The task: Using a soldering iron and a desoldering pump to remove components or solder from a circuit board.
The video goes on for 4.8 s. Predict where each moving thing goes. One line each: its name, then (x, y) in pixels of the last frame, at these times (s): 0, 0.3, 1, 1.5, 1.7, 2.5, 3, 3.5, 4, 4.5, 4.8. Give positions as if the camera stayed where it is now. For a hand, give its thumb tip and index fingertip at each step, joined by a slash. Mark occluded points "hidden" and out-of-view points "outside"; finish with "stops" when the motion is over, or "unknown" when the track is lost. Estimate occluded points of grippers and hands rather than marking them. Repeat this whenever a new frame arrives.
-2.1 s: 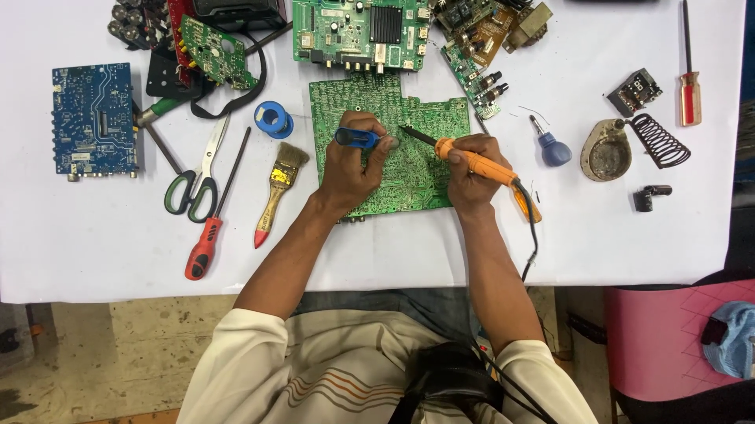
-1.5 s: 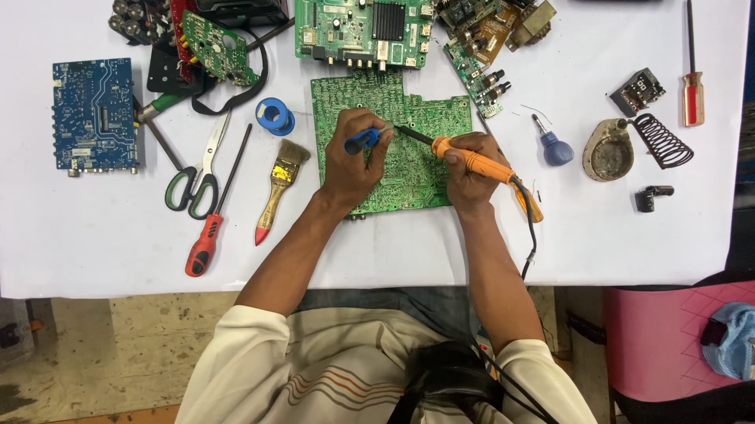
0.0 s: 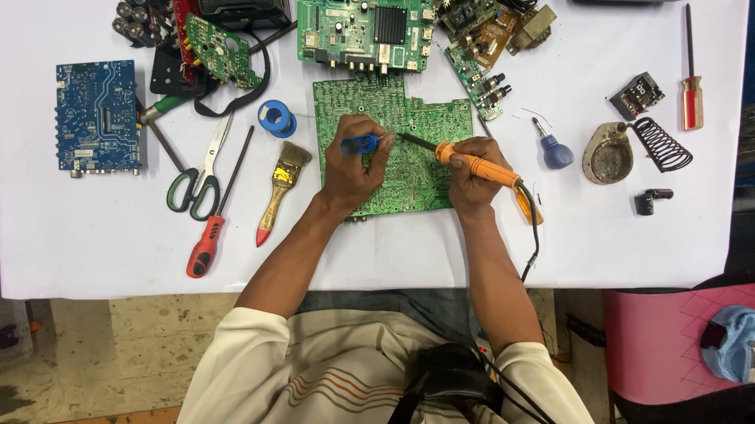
right hand: (458, 155)/(459, 152) (465, 155)/(463, 156) (471, 146)/(471, 157) (471, 148)/(470, 156) (467, 145)/(468, 154) (459, 147)/(461, 151) stops

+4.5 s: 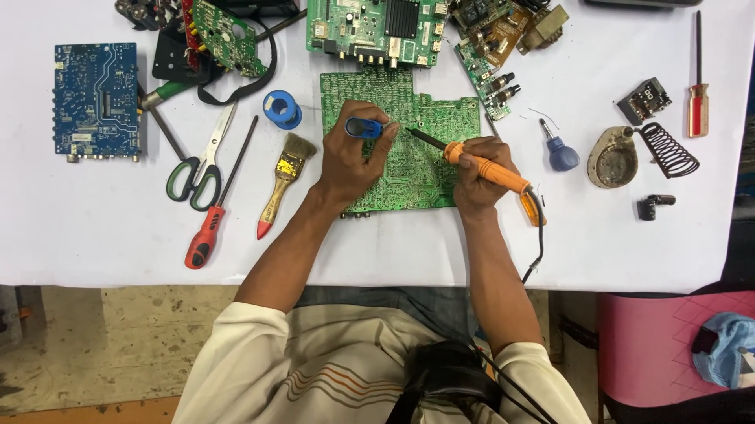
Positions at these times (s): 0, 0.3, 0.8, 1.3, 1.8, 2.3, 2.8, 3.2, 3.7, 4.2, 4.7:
orange soldering iron: (467, 159) (465, 160) (473, 160) (472, 159) (468, 162) (470, 163) (469, 162) (471, 160) (472, 163) (473, 162) (489, 157)
blue desoldering pump: (368, 128) (372, 130) (370, 129) (373, 133) (374, 134) (375, 135) (375, 137) (375, 133) (381, 139) (382, 133) (391, 139)
left hand: (394, 125)/(386, 121) (397, 128)/(393, 124) (398, 126)/(391, 122) (401, 131)/(394, 125) (400, 130)/(394, 126) (400, 128)/(395, 125) (400, 128)/(397, 122) (401, 130)/(394, 126) (404, 131)/(399, 128) (403, 127)/(400, 124) (417, 136)/(411, 132)
right hand: (465, 153)/(467, 155) (464, 152)/(465, 155) (474, 151)/(473, 157) (471, 149)/(472, 157) (467, 152)/(470, 160) (471, 152)/(472, 159) (469, 152)/(470, 159) (472, 151)/(473, 158) (472, 151)/(472, 159) (473, 150)/(474, 159) (494, 145)/(494, 154)

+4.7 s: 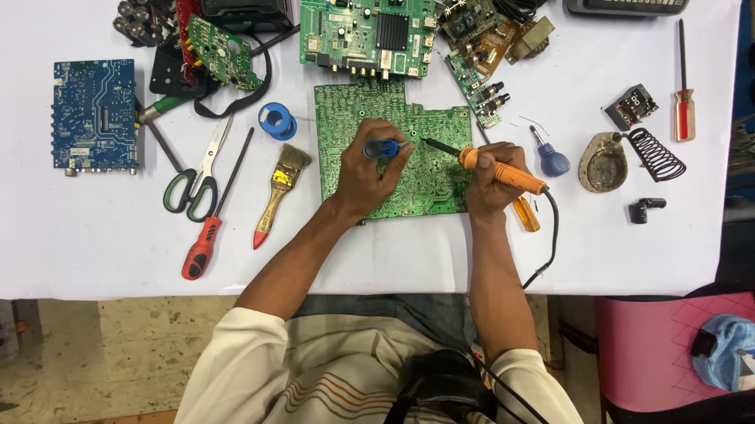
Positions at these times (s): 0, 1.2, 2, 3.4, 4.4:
orange soldering iron: (481, 164) (485, 165) (468, 170) (463, 156) (502, 142)
blue desoldering pump: (385, 148) (404, 147) (387, 148) (409, 151) (385, 139)
left hand: (410, 145)/(404, 141) (425, 145)/(419, 136) (410, 144)/(404, 138) (428, 162)/(424, 158) (398, 159)/(399, 156)
right hand: (486, 152)/(486, 161) (492, 150)/(491, 164) (469, 156)/(469, 168) (430, 207)/(459, 161) (489, 198)/(536, 140)

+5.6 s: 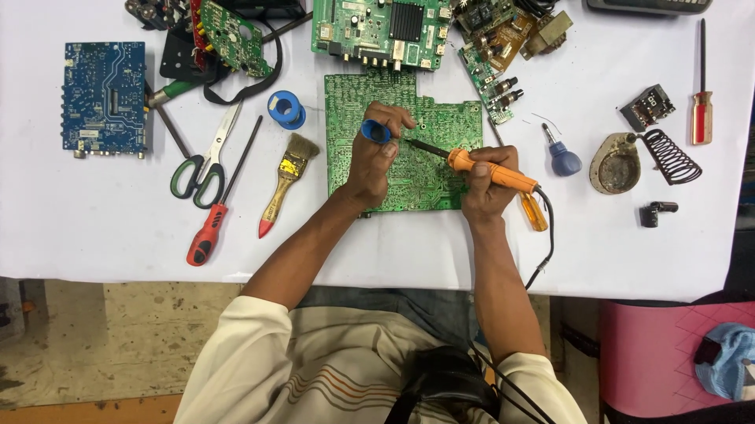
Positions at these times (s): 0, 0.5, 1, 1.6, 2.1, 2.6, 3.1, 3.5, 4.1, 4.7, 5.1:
blue desoldering pump: (379, 132) (365, 117) (373, 131) (382, 143) (385, 143) (383, 145) (379, 140) (380, 121) (389, 125) (395, 134) (396, 133)
left hand: (392, 140)/(397, 136) (381, 126)/(386, 114) (393, 134)/(396, 126) (401, 144)/(403, 136) (401, 142)/(403, 135) (401, 143)/(405, 139) (399, 142)/(400, 134) (400, 133)/(400, 113) (405, 134)/(405, 113) (410, 138)/(410, 120) (413, 143)/(411, 124)
right hand: (479, 160)/(470, 154) (478, 160)/(471, 154) (480, 158)/(476, 156) (475, 159)/(475, 160) (477, 159)/(476, 162) (481, 161)/(480, 165) (482, 160)/(481, 163) (481, 157)/(480, 159) (482, 157)/(479, 161) (483, 159)/(482, 163) (490, 159)/(487, 167)

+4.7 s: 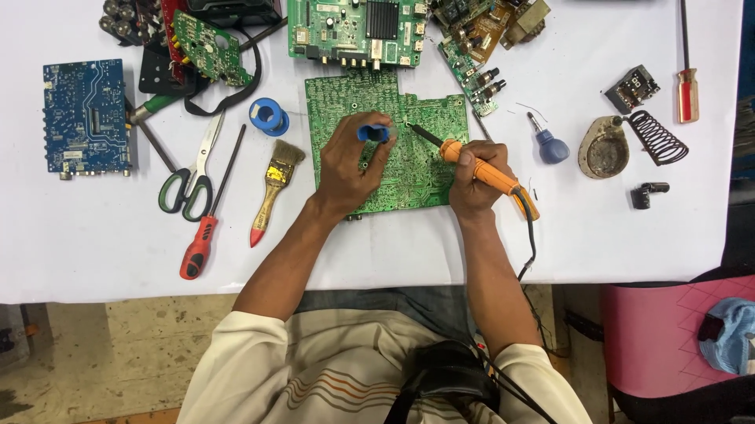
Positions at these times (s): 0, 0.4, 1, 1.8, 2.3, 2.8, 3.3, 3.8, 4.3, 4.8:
orange soldering iron: (465, 158) (470, 161) (476, 160) (481, 156) (485, 159) (469, 164) (479, 160) (472, 153) (466, 155) (464, 157)
blue desoldering pump: (376, 133) (378, 132) (383, 138) (398, 140) (395, 139) (385, 135) (372, 123) (387, 132) (370, 125) (372, 130)
left hand: (392, 135)/(391, 118) (396, 140)/(392, 122) (400, 141)/(394, 122) (412, 143)/(409, 126) (406, 141)/(405, 125) (401, 139)/(397, 120) (377, 146)/(393, 122) (390, 142)/(393, 114) (379, 131)/(382, 107) (384, 136)/(385, 118)
right hand: (469, 151)/(469, 156) (476, 151)/(474, 159) (486, 148)/(486, 159) (491, 145)/(490, 156) (498, 147)/(494, 159) (476, 151)/(475, 162) (493, 154)/(488, 156) (480, 146)/(478, 148) (472, 147)/(470, 150) (472, 149)/(470, 153)

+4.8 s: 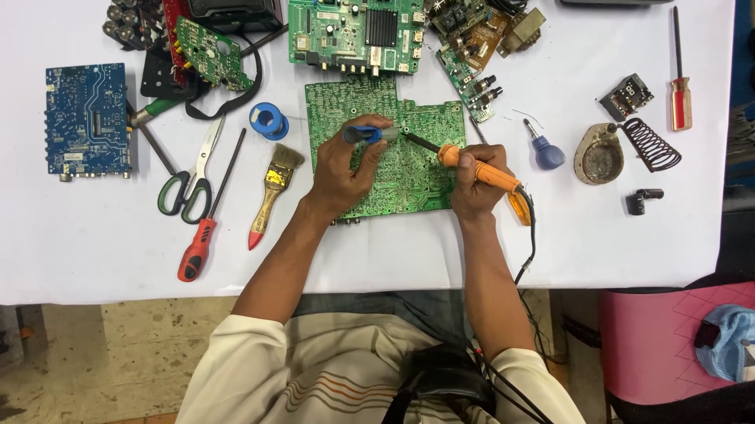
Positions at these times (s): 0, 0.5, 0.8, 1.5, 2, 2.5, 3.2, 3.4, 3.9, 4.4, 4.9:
right hand: (469, 154)/(467, 157) (464, 154)/(464, 160) (463, 155)/(462, 159) (465, 157)/(466, 164) (468, 153)/(469, 162) (469, 155)/(468, 163) (461, 156)/(462, 161) (456, 159)/(456, 163) stops

